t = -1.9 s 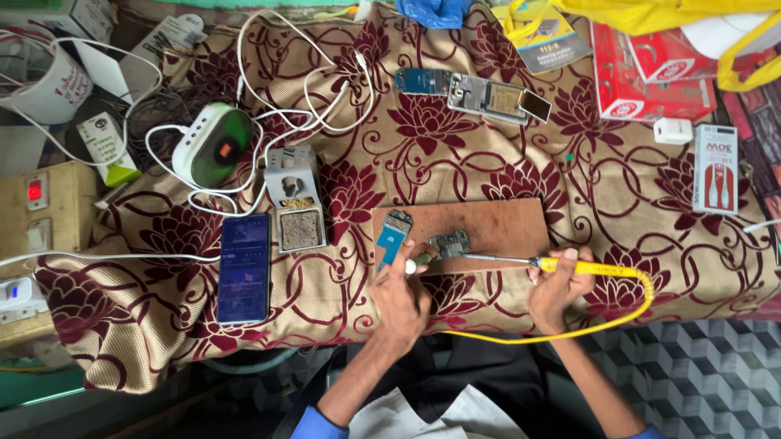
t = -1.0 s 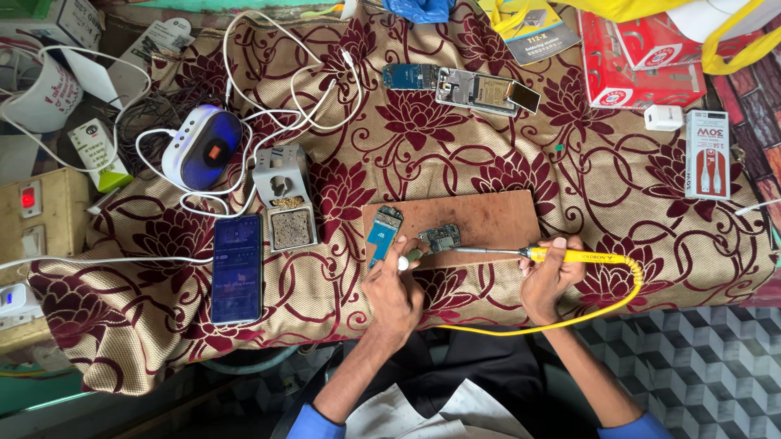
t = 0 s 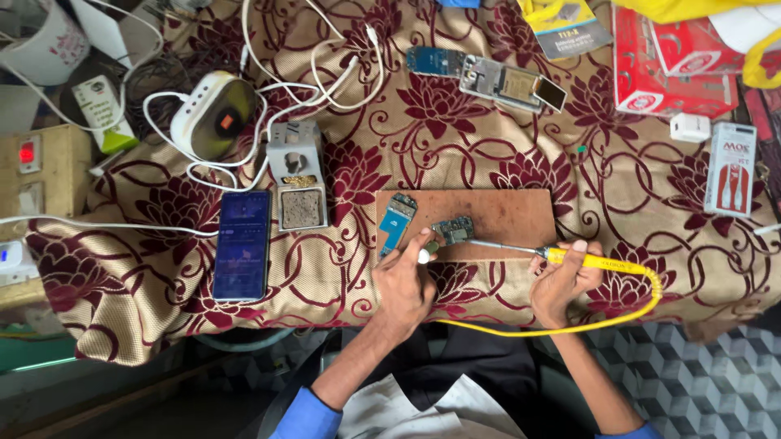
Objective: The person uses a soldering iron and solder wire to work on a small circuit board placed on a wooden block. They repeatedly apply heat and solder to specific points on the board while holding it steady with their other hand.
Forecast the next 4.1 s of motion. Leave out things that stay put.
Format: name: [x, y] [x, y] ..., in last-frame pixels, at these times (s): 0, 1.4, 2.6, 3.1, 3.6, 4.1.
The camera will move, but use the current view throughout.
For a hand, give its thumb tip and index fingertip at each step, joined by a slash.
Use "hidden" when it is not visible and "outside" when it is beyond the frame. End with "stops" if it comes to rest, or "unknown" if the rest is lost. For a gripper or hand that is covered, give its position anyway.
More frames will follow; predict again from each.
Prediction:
green screwdriver with white cap: [431, 249] [428, 247] [418, 247] [402, 241] [407, 228] [408, 244]
left hand: [416, 268]/[426, 230] [413, 262]/[420, 232] [412, 249]/[407, 238] [400, 246]/[391, 233] [403, 234]/[393, 223] [404, 249]/[400, 237]

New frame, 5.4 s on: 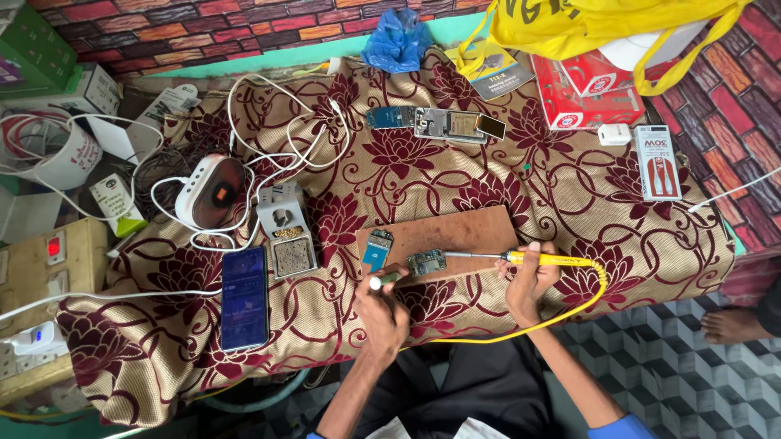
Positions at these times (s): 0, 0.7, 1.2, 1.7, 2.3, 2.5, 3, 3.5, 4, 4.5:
left hand: [385, 287]/[380, 275] [388, 280]/[367, 257] [400, 277]/[383, 257] [398, 277]/[378, 257] [391, 282]/[370, 261] [391, 283]/[371, 265] [390, 282]/[370, 265] [395, 291]/[383, 268] stops

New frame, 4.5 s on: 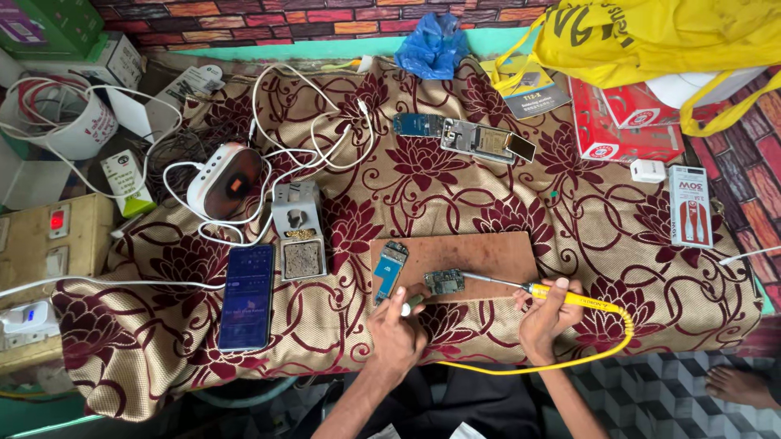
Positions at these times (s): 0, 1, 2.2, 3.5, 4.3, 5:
right hand: [563, 281]/[551, 286] [564, 281]/[553, 286] [543, 286]/[535, 287] [545, 284]/[539, 289] [549, 295]/[544, 294] [546, 291]/[540, 293]

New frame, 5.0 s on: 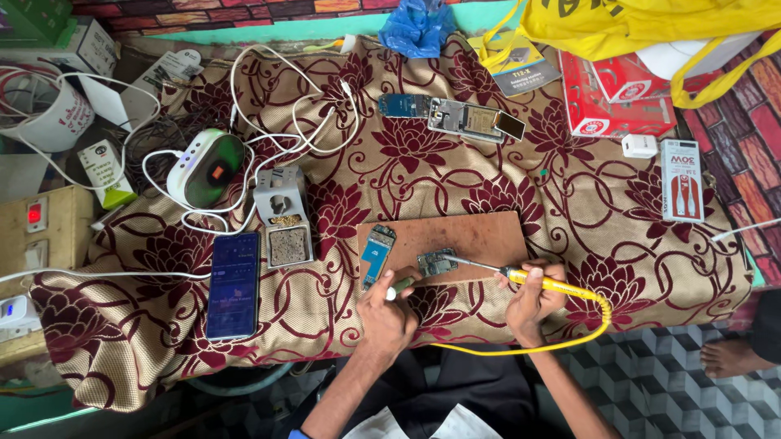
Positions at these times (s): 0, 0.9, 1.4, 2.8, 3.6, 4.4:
yellow soldering iron: [519, 276] [520, 276] [521, 278] [519, 283] [520, 280] [509, 289]
right hand: [535, 270]/[529, 273] [534, 270]/[529, 274] [537, 267]/[531, 273] [531, 280]/[528, 277] [537, 274]/[535, 274] [521, 281]/[525, 290]

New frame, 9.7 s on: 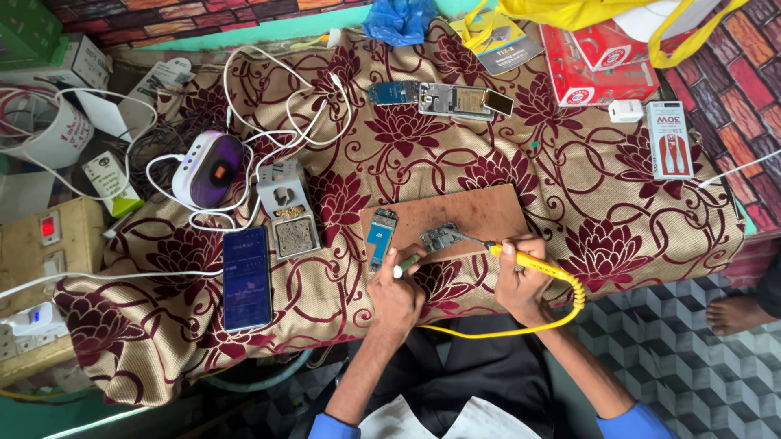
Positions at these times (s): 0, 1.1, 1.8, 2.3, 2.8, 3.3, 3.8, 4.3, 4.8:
right hand: [504, 242]/[513, 249] [504, 241]/[512, 246] [512, 238]/[515, 244] [506, 242]/[513, 247] [517, 235]/[518, 243] [514, 235]/[516, 242] [520, 237]/[520, 245] [514, 240]/[517, 247] [507, 241]/[513, 250]

